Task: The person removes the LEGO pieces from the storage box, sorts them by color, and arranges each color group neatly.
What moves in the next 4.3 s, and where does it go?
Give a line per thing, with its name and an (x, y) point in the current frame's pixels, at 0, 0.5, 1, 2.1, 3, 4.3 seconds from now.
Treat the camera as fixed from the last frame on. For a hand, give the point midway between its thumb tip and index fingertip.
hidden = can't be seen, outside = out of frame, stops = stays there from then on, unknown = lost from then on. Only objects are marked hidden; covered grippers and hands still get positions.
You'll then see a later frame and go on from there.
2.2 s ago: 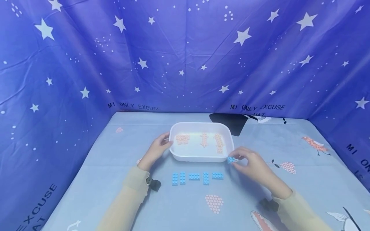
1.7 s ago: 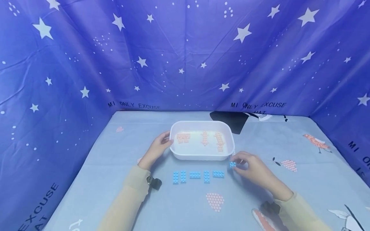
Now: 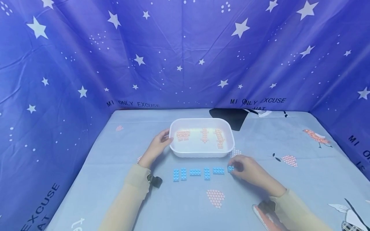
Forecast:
right hand: (234, 170) (233, 170) (233, 170) (231, 169) (226, 155) (196, 137)

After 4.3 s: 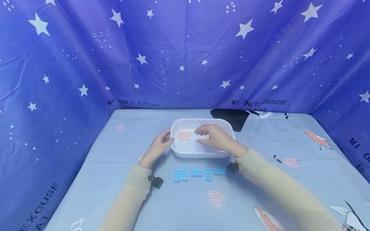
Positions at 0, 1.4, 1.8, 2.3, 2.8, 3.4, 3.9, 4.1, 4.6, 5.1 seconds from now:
small pink square LEGO brick: (187, 139) (187, 139) (187, 138) (187, 138) (187, 137) (189, 135) (190, 136) (191, 138) (190, 147) (188, 158)
right hand: (198, 137) (191, 136) (190, 137) (190, 138) (189, 137) (191, 135) (192, 137) (193, 138) (192, 148) (190, 159)

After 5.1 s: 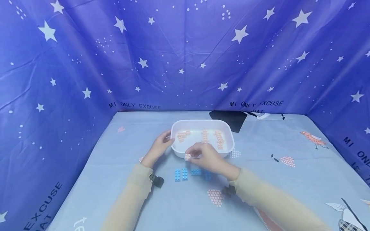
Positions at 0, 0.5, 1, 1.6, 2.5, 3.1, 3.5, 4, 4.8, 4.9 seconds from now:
small pink square LEGO brick: (187, 157) (185, 169) (183, 180) (181, 188) (179, 191) stops
right hand: (190, 158) (187, 170) (184, 182) (182, 189) (180, 193) (180, 193) (180, 193) (181, 188) (184, 162) (185, 157)

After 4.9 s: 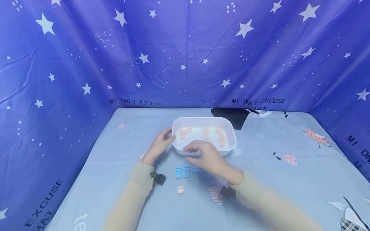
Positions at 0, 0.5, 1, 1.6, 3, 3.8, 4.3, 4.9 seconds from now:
right hand: (186, 155) (189, 137) (189, 128) (190, 124) (193, 130) stops

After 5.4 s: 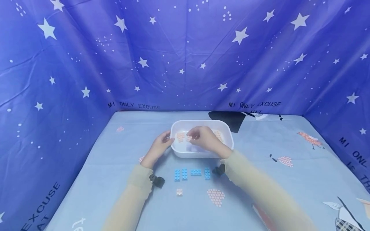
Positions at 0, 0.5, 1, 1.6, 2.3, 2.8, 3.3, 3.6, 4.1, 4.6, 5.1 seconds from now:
small pink square LEGO brick: (189, 138) (188, 154) (187, 174) (187, 185) (187, 189) stops
right hand: (191, 139) (190, 155) (189, 175) (188, 186) (188, 190) (187, 192) (187, 191) (189, 191) (189, 190) (190, 185) (190, 155)

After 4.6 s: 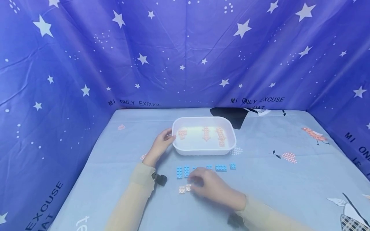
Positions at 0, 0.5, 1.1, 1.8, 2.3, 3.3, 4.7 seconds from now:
right hand: (192, 183) (192, 153) (189, 132) (189, 131) (187, 132) (185, 137) (186, 127)

